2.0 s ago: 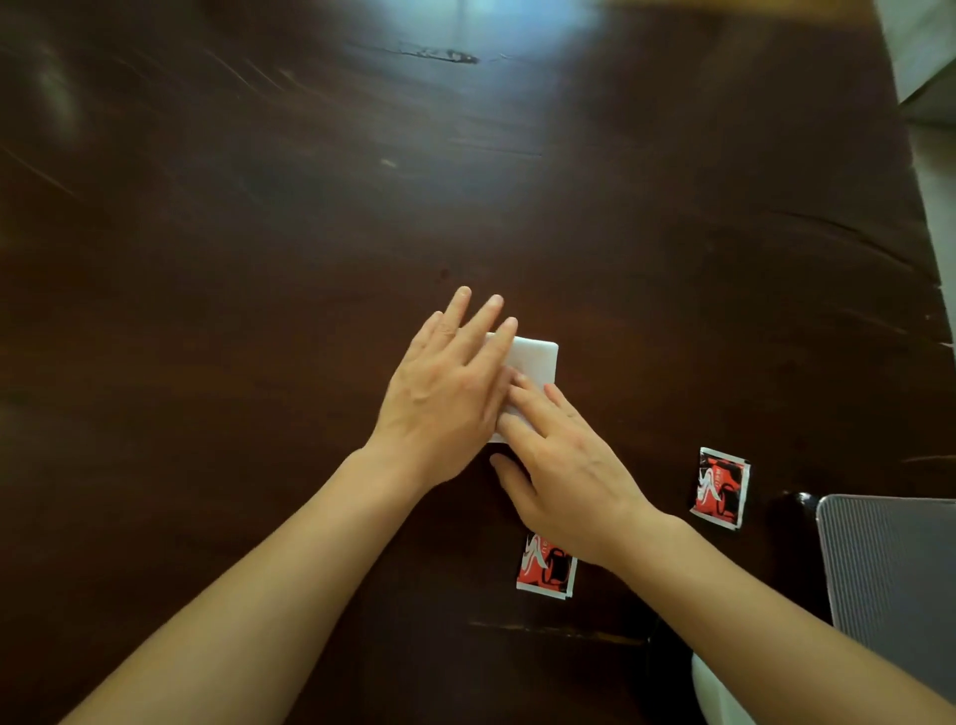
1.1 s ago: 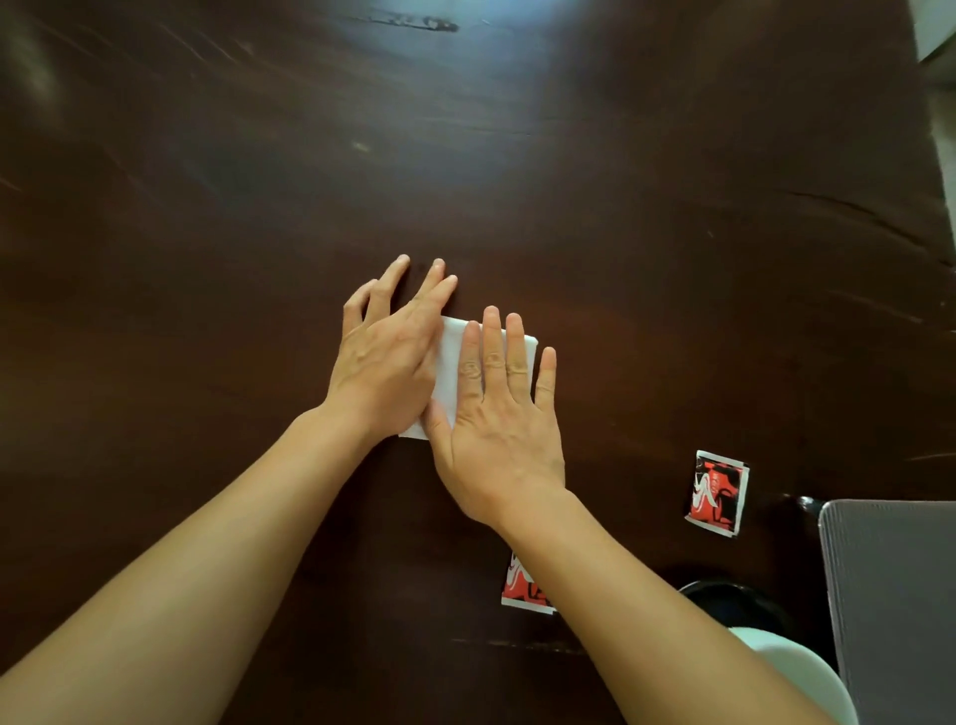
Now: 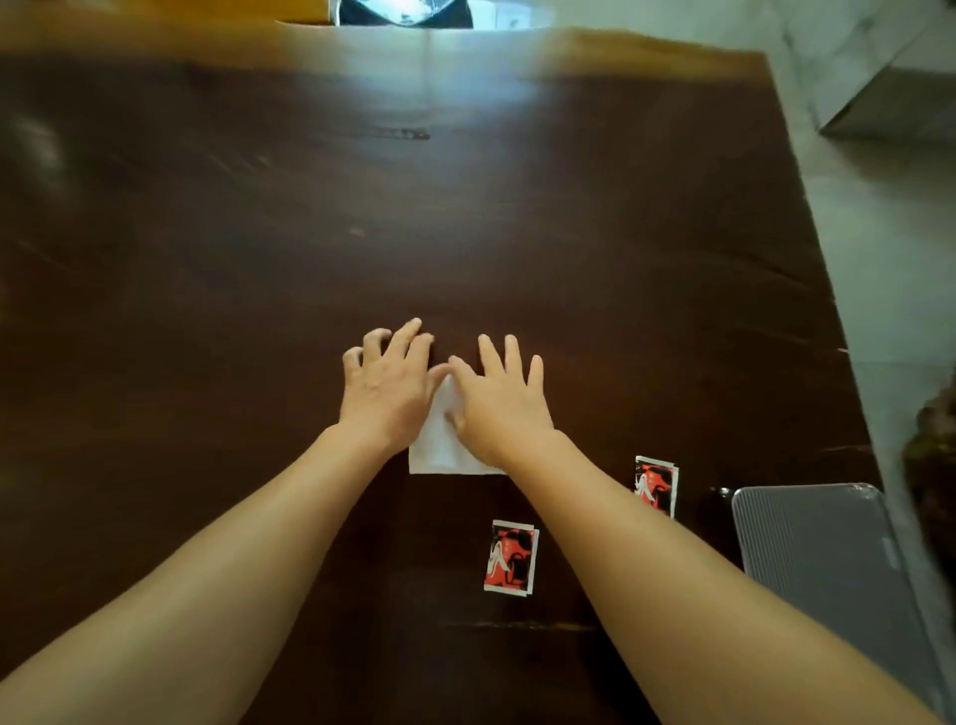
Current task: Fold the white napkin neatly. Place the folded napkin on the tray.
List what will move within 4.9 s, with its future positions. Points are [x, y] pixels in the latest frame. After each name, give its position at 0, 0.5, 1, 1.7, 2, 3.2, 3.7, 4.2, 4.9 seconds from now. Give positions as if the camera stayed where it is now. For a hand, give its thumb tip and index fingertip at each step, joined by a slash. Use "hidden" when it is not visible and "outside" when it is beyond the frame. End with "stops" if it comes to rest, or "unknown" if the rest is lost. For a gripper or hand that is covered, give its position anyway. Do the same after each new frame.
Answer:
white napkin: [460, 425] [464, 471] [570, 563] outside outside [912, 618] [802, 542] [794, 535] [832, 548]
left hand: [442, 361]/[427, 335] [454, 414]/[431, 413] [543, 491]/[535, 568] outside outside outside [832, 594]/[778, 564] [813, 580]/[766, 548] [828, 612]/[818, 615]
right hand: [448, 401]/[455, 353] [469, 431]/[472, 426] [645, 493]/[614, 504] outside outside outside [907, 606]/[896, 586] [879, 587]/[891, 589] [951, 619]/outside

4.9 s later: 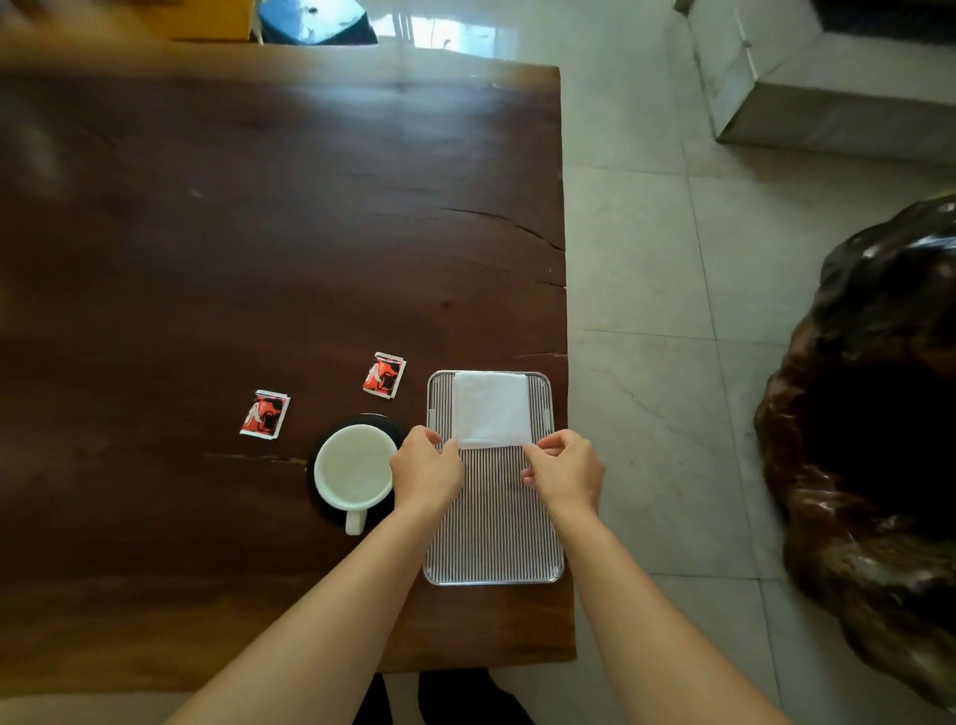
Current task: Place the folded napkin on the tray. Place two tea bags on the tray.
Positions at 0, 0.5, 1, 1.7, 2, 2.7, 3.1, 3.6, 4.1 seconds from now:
red and black tea bag: [266, 414] [266, 414] [267, 413] [288, 404] [309, 355] [465, 476] [474, 510] [457, 509] [465, 499]
red and black tea bag: [384, 375] [384, 375] [381, 371] [364, 373] [324, 362] [499, 473] [527, 514] [533, 513] [522, 504]
left hand: [451, 436]/[445, 439] [306, 407]/[301, 415] [258, 409]/[239, 405] [287, 407]/[277, 398] [298, 367]/[307, 354] [478, 497]/[496, 480] [485, 536]/[497, 523] [456, 528]/[466, 518] [468, 515]/[459, 501]
right hand: [535, 442]/[536, 448] [407, 401]/[422, 402] [365, 364]/[392, 371] [352, 364]/[363, 353] [313, 344]/[317, 344] [485, 464]/[475, 469] [536, 507]/[528, 523] [551, 515]/[540, 515] [543, 497]/[544, 494]

